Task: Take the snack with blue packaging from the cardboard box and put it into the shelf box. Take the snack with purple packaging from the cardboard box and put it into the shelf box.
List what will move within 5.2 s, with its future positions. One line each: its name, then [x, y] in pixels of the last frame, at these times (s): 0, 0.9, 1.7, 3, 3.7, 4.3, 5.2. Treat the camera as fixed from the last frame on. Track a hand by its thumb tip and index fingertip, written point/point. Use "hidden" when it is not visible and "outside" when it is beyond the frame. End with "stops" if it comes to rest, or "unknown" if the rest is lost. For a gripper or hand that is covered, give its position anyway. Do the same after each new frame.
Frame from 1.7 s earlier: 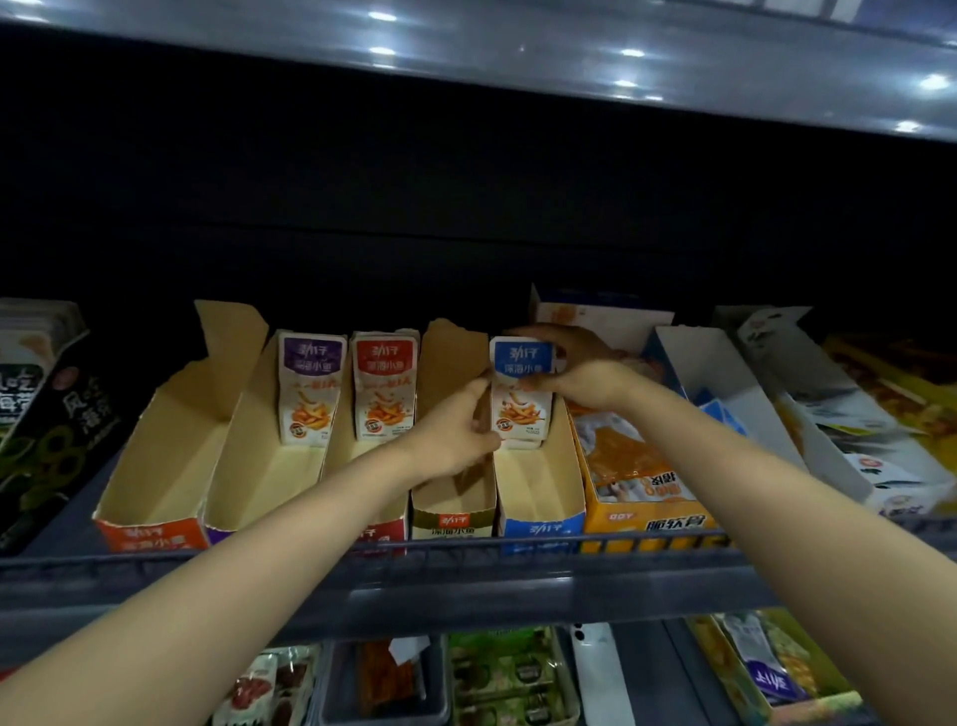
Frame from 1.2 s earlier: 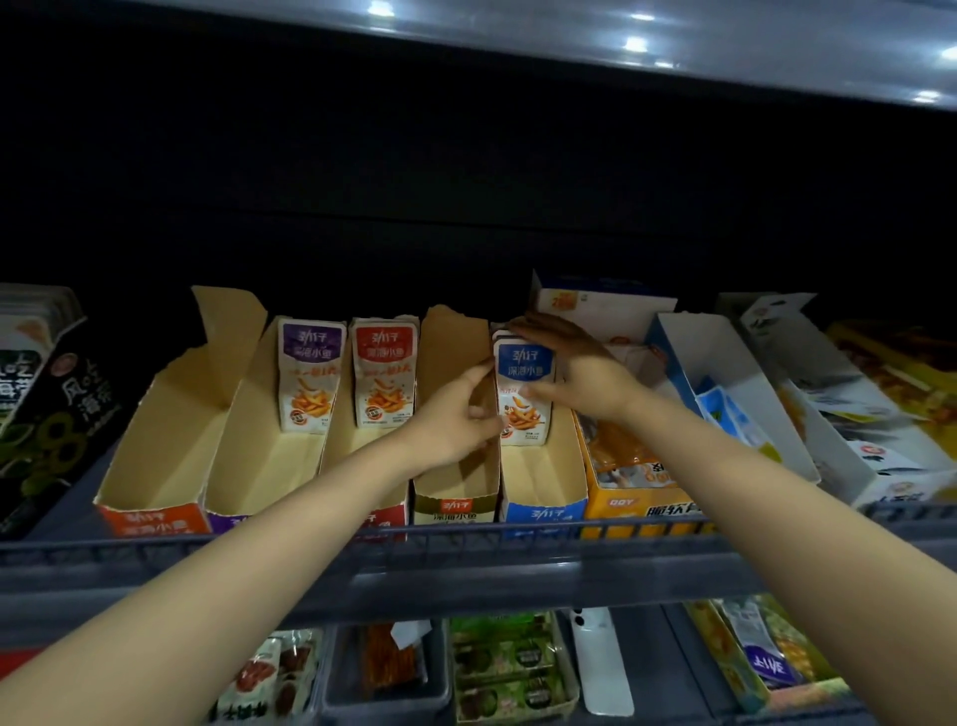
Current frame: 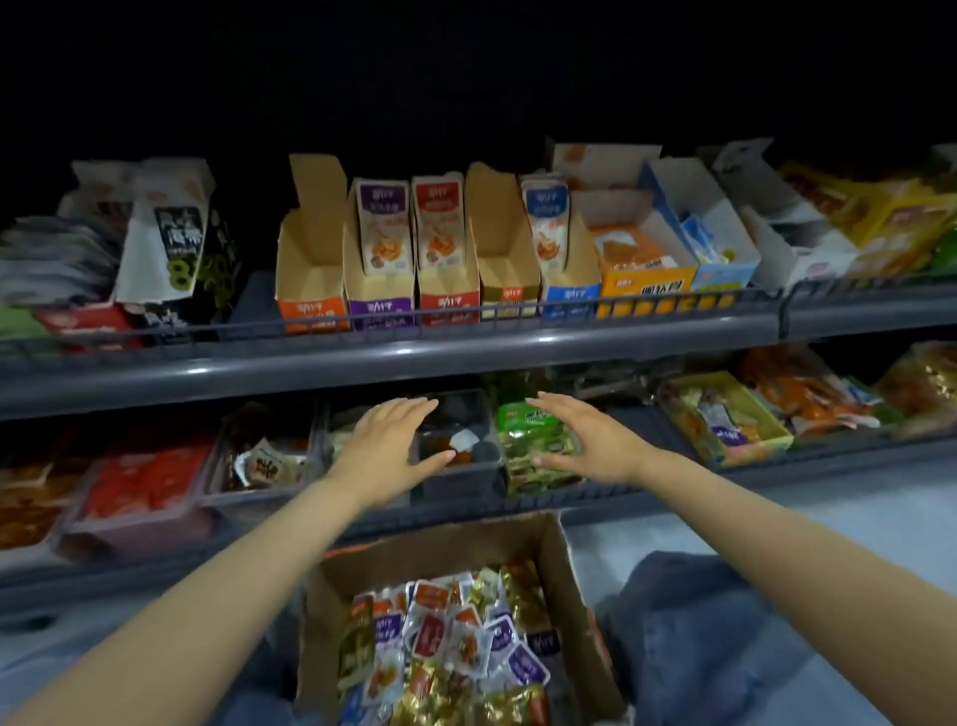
purple snack packets: [516, 672] [516, 672] [508, 657] [476, 469] [459, 375] [420, 275] [391, 208]
left hand: [454, 448]/[437, 393] [419, 616]/[403, 587] [433, 615]/[422, 606] [468, 487]/[469, 485] [415, 373]/[436, 382] [365, 270]/[389, 280] [359, 220]/[351, 198]
right hand: [532, 457]/[527, 394] [497, 626]/[508, 609] [511, 635]/[514, 639] [483, 440]/[485, 401] [466, 348]/[471, 313] [420, 263]/[425, 226] [376, 185]/[371, 142]

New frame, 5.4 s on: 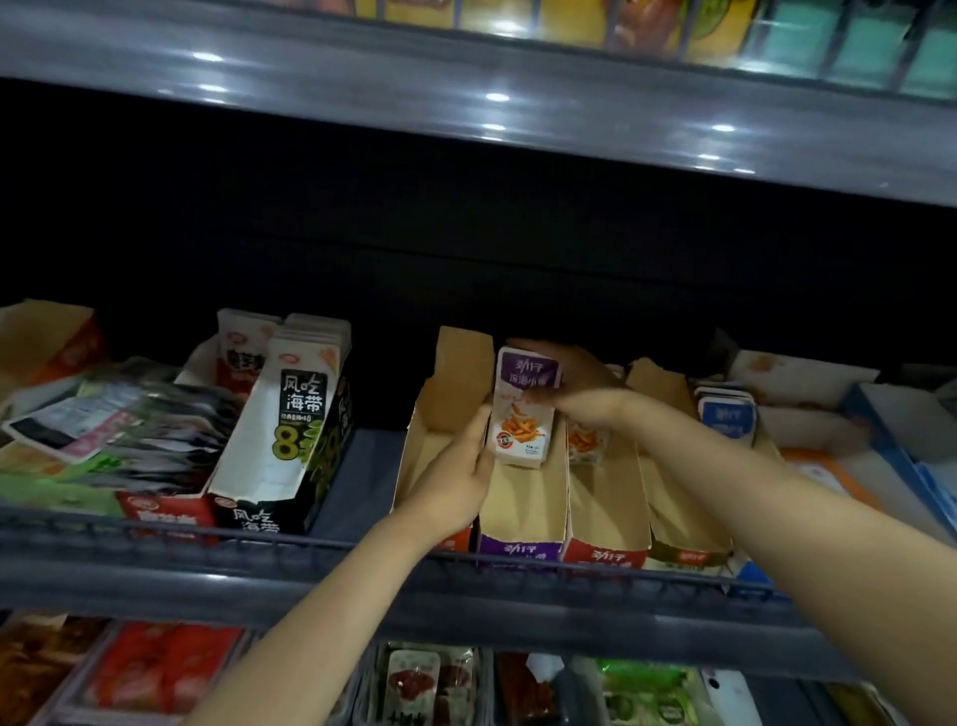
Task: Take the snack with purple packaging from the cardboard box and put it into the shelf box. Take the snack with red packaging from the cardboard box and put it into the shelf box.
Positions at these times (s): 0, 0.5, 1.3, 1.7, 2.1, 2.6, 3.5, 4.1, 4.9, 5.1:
purple snack packets: [525, 407] [520, 422] [523, 432] stops
left hand: [495, 437]/[499, 389] [498, 440]/[492, 389] [521, 457]/[504, 390] [574, 643]/[554, 539] outside/[506, 715] outside outside outside outside outside
right hand: [518, 394]/[510, 339] [516, 410]/[504, 350] [561, 445]/[555, 387] [648, 649]/[633, 535] outside outside outside outside outside outside

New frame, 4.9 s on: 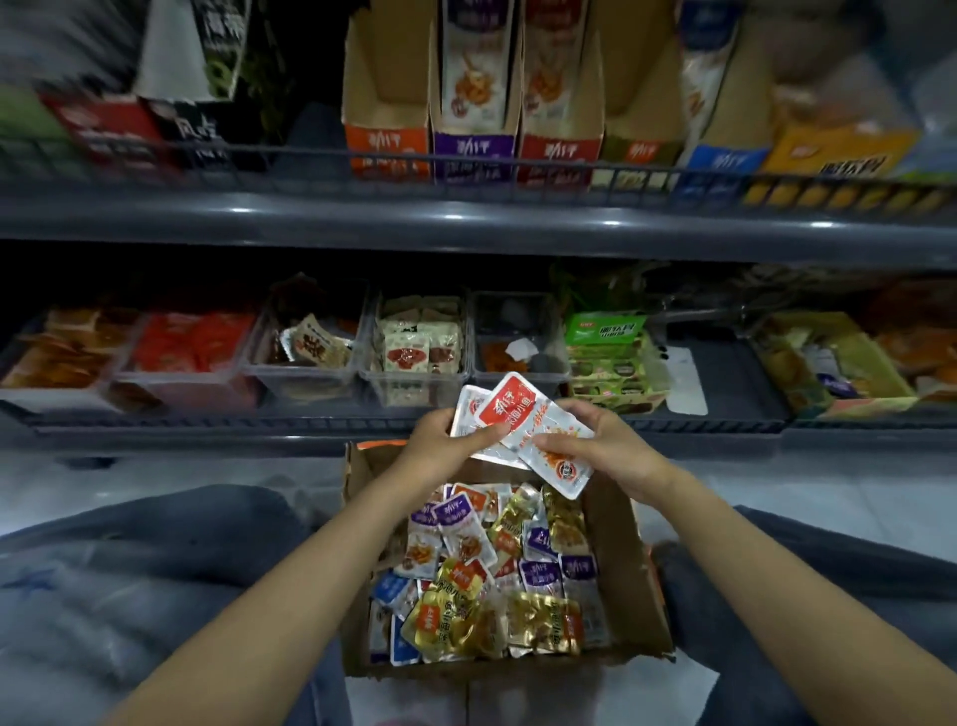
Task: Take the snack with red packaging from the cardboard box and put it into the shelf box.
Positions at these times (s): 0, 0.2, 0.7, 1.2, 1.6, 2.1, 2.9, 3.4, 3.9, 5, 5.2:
red snack packet: [538, 434] [545, 403] [558, 331] [604, 141] [588, 73] outside [556, 28] [551, 46] [552, 64] stops
orange snack packet: [484, 422] [485, 390] [494, 314] [521, 177] [495, 112] [479, 27] [452, 6] [453, 20] outside [412, 44] [419, 63]
left hand: [509, 425]/[500, 417] [511, 381]/[510, 377] [524, 284]/[532, 287] [555, 166]/[550, 153] [528, 110]/[515, 86] [487, 8]/outside outside outside outside [360, 22]/outside [366, 34]/[369, 0]
right hand: [533, 439]/[533, 416] [534, 394]/[534, 386] [547, 300]/[543, 281] [602, 85]/[600, 98] [590, 15]/[597, 26] outside outside outside outside outside outside

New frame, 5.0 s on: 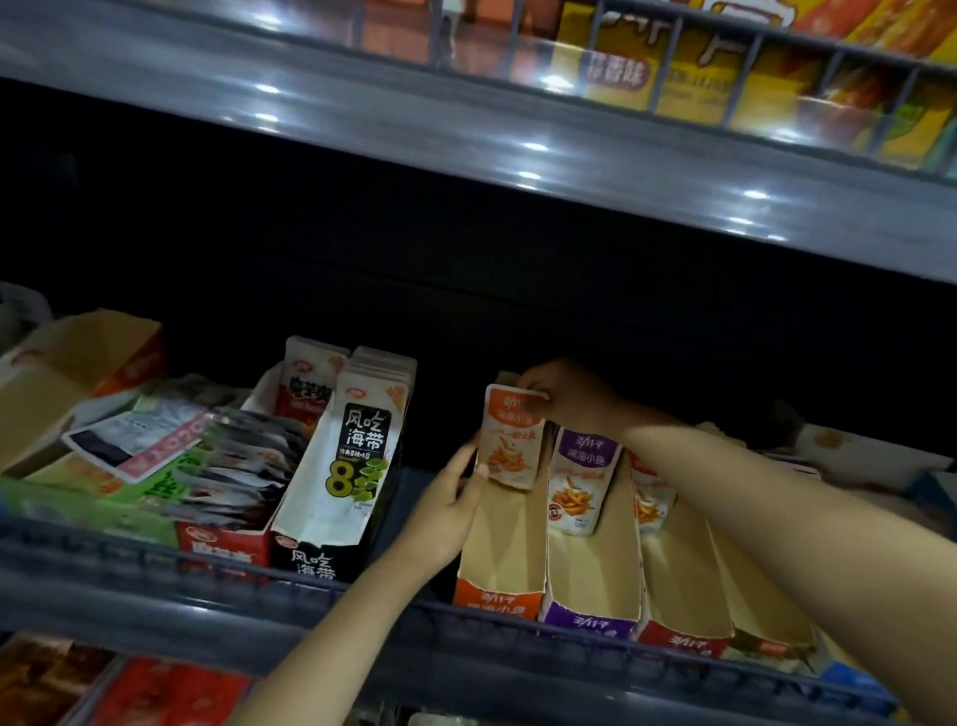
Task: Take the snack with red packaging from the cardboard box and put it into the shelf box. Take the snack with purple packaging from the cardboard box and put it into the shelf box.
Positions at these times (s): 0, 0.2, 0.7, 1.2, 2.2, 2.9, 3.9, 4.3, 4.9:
left hand: [488, 462]/[492, 426] [489, 468]/[495, 435] [485, 469]/[490, 436] [494, 468]/[489, 432] outside/[529, 646] outside outside outside outside
right hand: [517, 405]/[510, 400] [517, 406]/[510, 398] [510, 404]/[499, 398] [509, 412]/[497, 391] outside/[651, 699] outside outside outside outside

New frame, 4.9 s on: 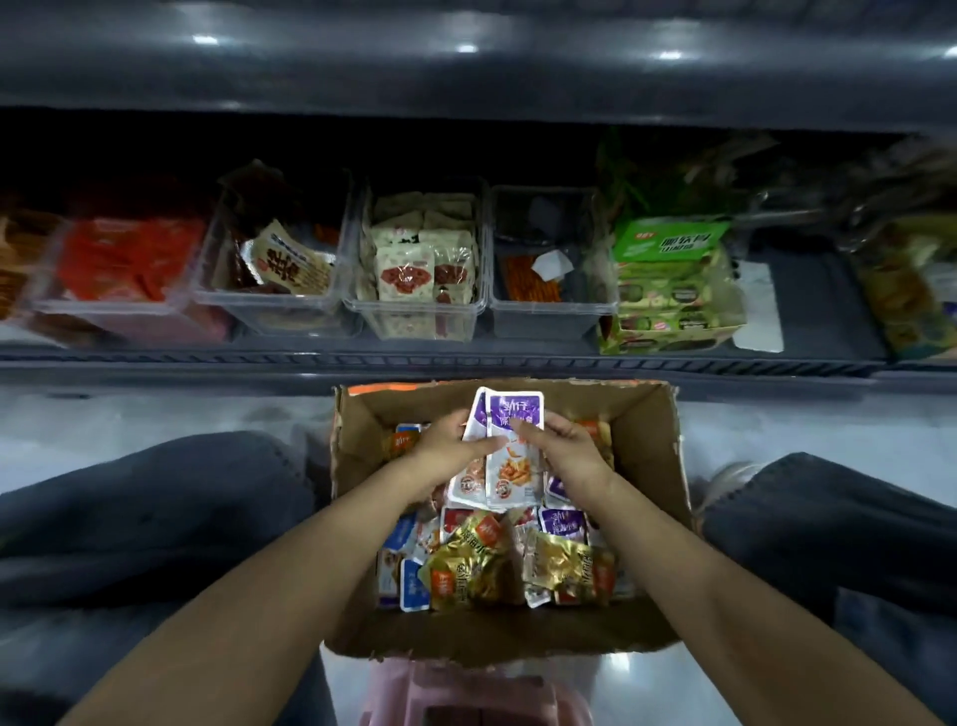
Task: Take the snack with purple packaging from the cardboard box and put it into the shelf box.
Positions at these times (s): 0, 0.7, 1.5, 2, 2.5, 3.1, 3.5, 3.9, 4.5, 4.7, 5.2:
purple snack packets: [508, 448] [615, 379] hidden hidden hidden outside outside outside outside outside outside
left hand: [507, 441]/[496, 424] [568, 279]/[573, 273] unknown
right hand: [507, 426]/[510, 424] [605, 294]/[617, 206] unknown

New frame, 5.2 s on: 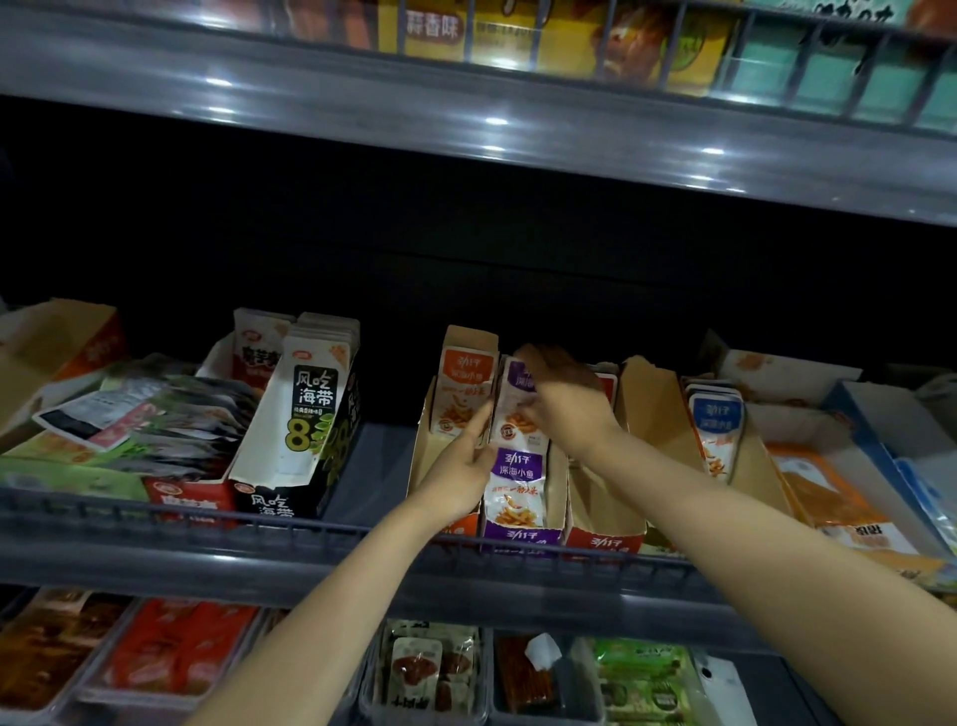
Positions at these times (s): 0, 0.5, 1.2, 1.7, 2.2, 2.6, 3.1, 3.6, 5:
purple snack packets: [517, 467] [519, 480] [520, 467] [519, 477] [523, 477] [521, 441] [522, 457] [521, 425] [532, 428]
left hand: [497, 443]/[498, 396] [495, 443]/[492, 396] [497, 442]/[494, 396] [493, 443]/[494, 396] [493, 445]/[496, 397] [496, 444]/[498, 396] [498, 444]/[501, 393] [497, 444]/[496, 396] [525, 445]/[508, 380]
right hand: [521, 404]/[515, 352] [503, 496]/[491, 419] [505, 464]/[500, 408] [501, 504]/[491, 417] [503, 498]/[493, 419] [516, 432]/[508, 383] [513, 454]/[501, 408] [522, 420]/[501, 354] [574, 436]/[580, 370]

